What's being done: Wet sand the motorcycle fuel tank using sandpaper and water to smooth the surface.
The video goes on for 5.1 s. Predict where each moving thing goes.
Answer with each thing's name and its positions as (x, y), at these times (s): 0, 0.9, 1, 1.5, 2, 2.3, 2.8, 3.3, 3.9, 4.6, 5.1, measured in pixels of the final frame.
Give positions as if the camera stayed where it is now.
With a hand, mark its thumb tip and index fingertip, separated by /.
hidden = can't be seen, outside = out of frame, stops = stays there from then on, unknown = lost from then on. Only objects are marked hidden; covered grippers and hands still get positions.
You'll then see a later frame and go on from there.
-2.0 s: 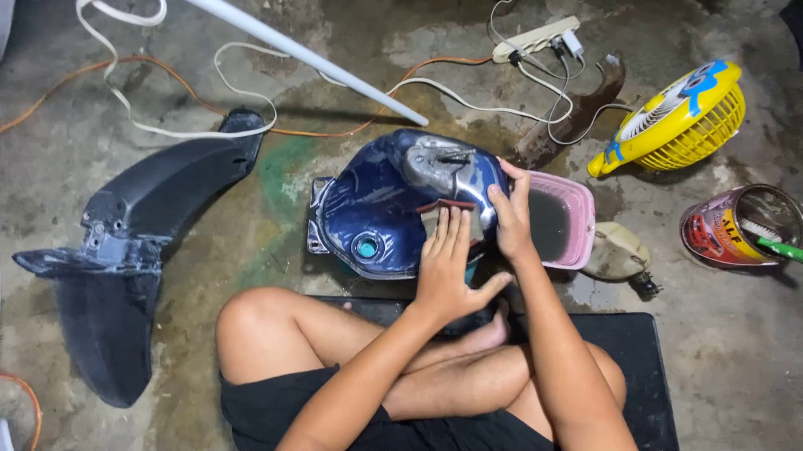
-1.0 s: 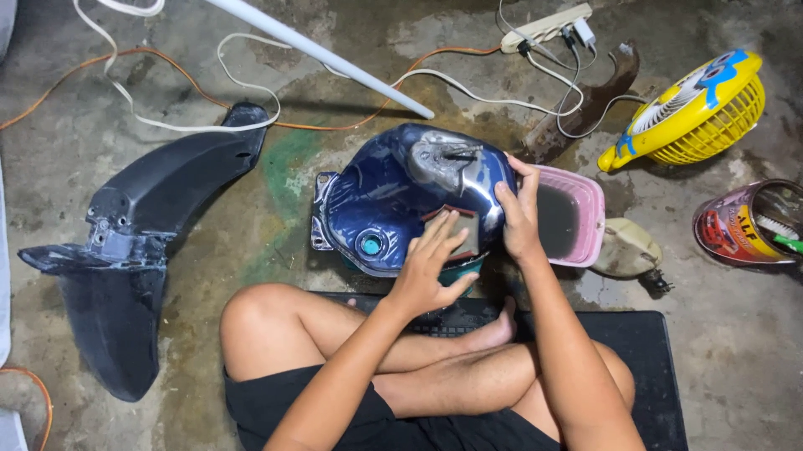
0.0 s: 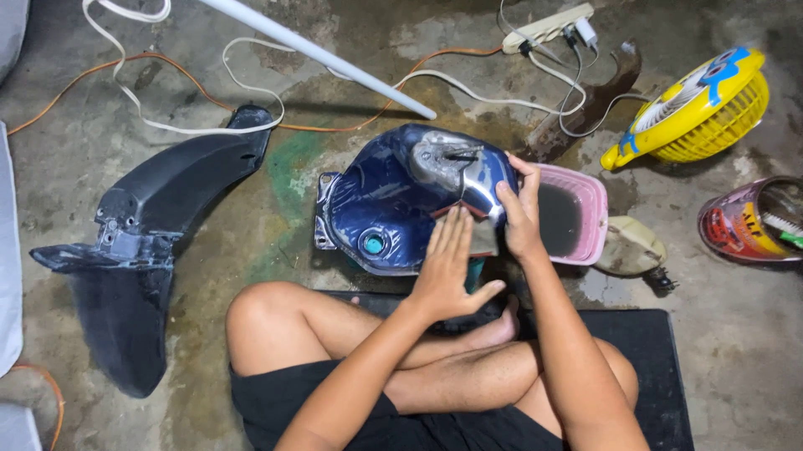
folded sandpaper piece: (463, 231) (436, 228) (464, 220) (446, 227) (400, 247) (431, 236) (428, 236) (411, 250) (401, 243) stops
left hand: (503, 288)/(472, 216) (488, 284)/(439, 215) (519, 284)/(475, 206) (507, 285)/(456, 212) (446, 293)/(408, 236) (490, 285)/(437, 222) (485, 285)/(434, 221) (467, 302)/(423, 238) (454, 291)/(412, 231) (458, 297)/(412, 238) (453, 286)/(413, 232)

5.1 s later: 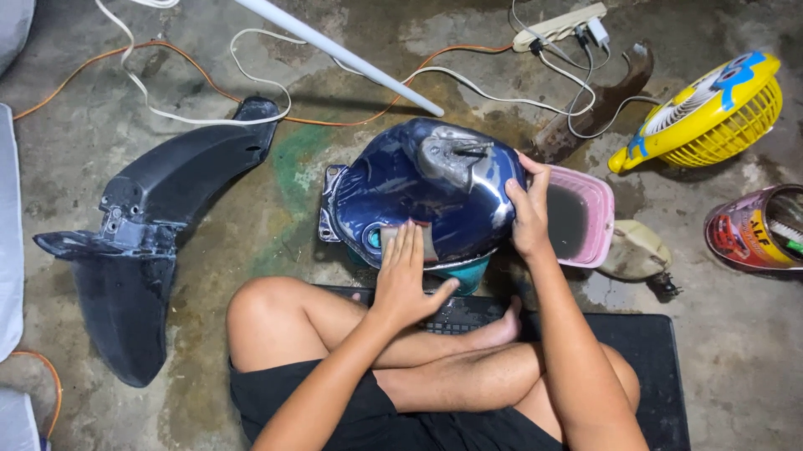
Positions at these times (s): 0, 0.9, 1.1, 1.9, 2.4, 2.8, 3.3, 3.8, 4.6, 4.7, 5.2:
folded sandpaper piece: (408, 242) (410, 260) (409, 245) (419, 255) (398, 240) (405, 248) (400, 239) (412, 254) stops
left hand: (459, 286)/(419, 230) (462, 310)/(421, 247) (461, 288)/(421, 233) (478, 299)/(426, 242) (446, 277)/(408, 227) (465, 294)/(418, 234) (457, 277)/(411, 226) (468, 295)/(423, 242) (475, 303)/(425, 243) (468, 289)/(423, 236) (472, 288)/(423, 237)

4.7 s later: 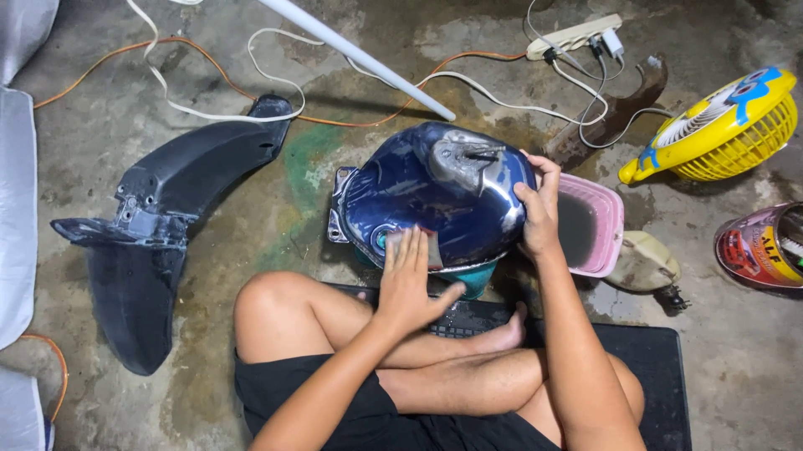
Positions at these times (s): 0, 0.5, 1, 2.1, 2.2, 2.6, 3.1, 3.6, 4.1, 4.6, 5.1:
folded sandpaper piece: (413, 248) (414, 249) (437, 244) (461, 235) (439, 240) (447, 238) (466, 231) (467, 233) (473, 237) (467, 235) (471, 229)
left hand: (467, 288)/(425, 235) (472, 288)/(425, 236) (488, 291)/(445, 229) (504, 297)/(477, 223) (484, 297)/(452, 228) (500, 295)/(460, 223) (500, 282)/(480, 222) (479, 257)/(480, 225) (484, 256)/(475, 220) (503, 271)/(473, 220) (520, 273)/(475, 216)

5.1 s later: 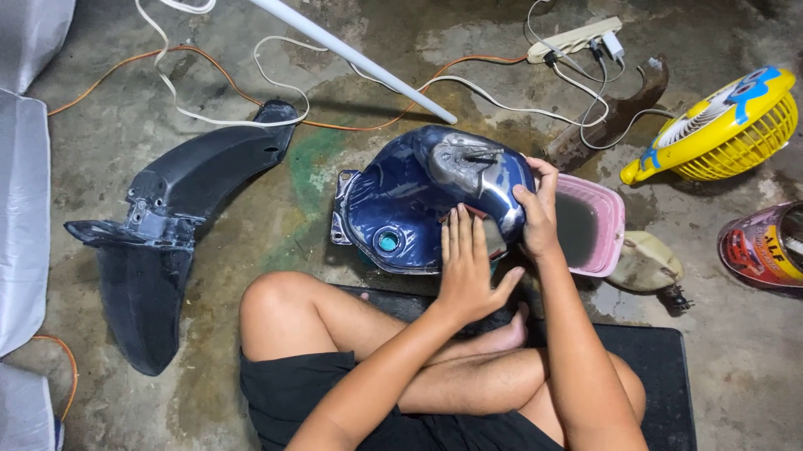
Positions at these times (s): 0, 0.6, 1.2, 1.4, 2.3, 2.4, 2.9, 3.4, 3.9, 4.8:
folded sandpaper piece: (473, 231) (463, 237) (458, 236) (429, 249) (450, 211) (457, 233) (461, 230) (460, 231) (464, 226) (483, 227)
left hand: (522, 274)/(477, 217) (510, 284)/(468, 224) (504, 291)/(466, 221) (474, 301)/(436, 237) (509, 259)/(451, 204) (514, 280)/(463, 218) (512, 281)/(469, 217) (513, 280)/(468, 218) (508, 278)/(476, 214) (527, 289)/(499, 218)

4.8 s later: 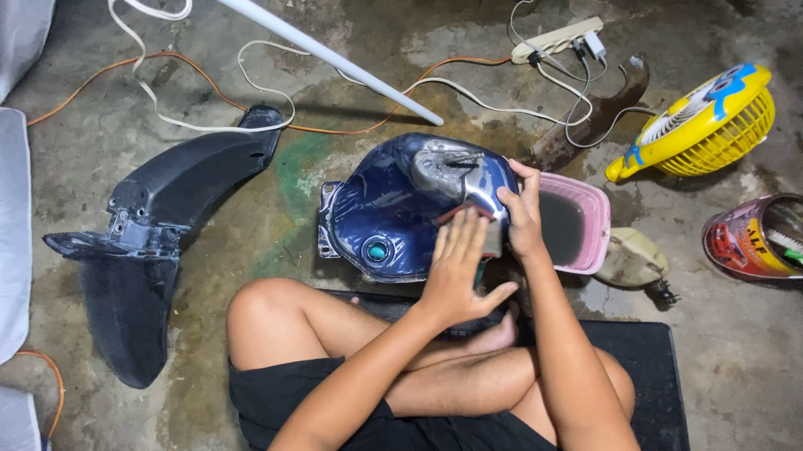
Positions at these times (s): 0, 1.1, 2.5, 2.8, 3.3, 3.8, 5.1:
folded sandpaper piece: (469, 229) (473, 222) (477, 223) (430, 247) (443, 240) (468, 229) (436, 248)
left hand: (515, 290)/(486, 220) (521, 282)/(488, 211) (520, 284)/(495, 214) (471, 300)/(441, 237) (490, 295)/(453, 227) (517, 293)/(484, 220) (481, 307)/(449, 240)

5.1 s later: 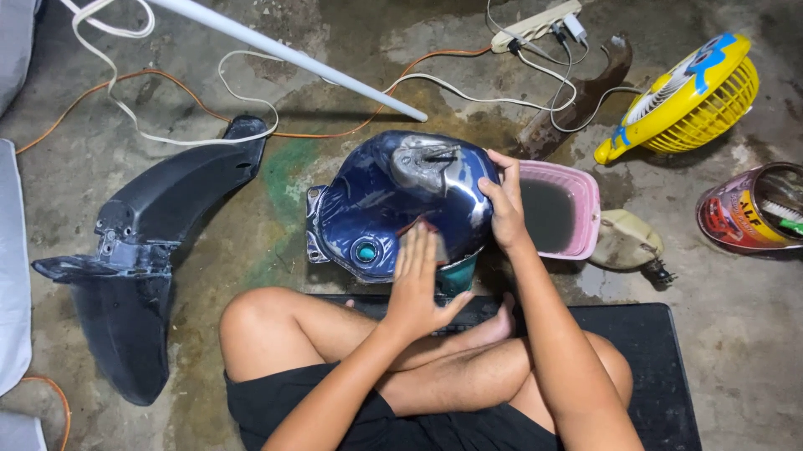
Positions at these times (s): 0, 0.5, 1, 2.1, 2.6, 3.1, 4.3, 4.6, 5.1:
folded sandpaper piece: (423, 242) (446, 223) (447, 225) (449, 231) (407, 246) (434, 233) (400, 253) (442, 223) (410, 244)
left hand: (473, 297)/(435, 233) (496, 287)/(462, 216) (503, 282)/(462, 215) (507, 291)/(463, 220) (456, 293)/(418, 233) (489, 287)/(448, 222) (460, 299)/(416, 238) (499, 280)/(460, 214) (469, 297)/(425, 232)

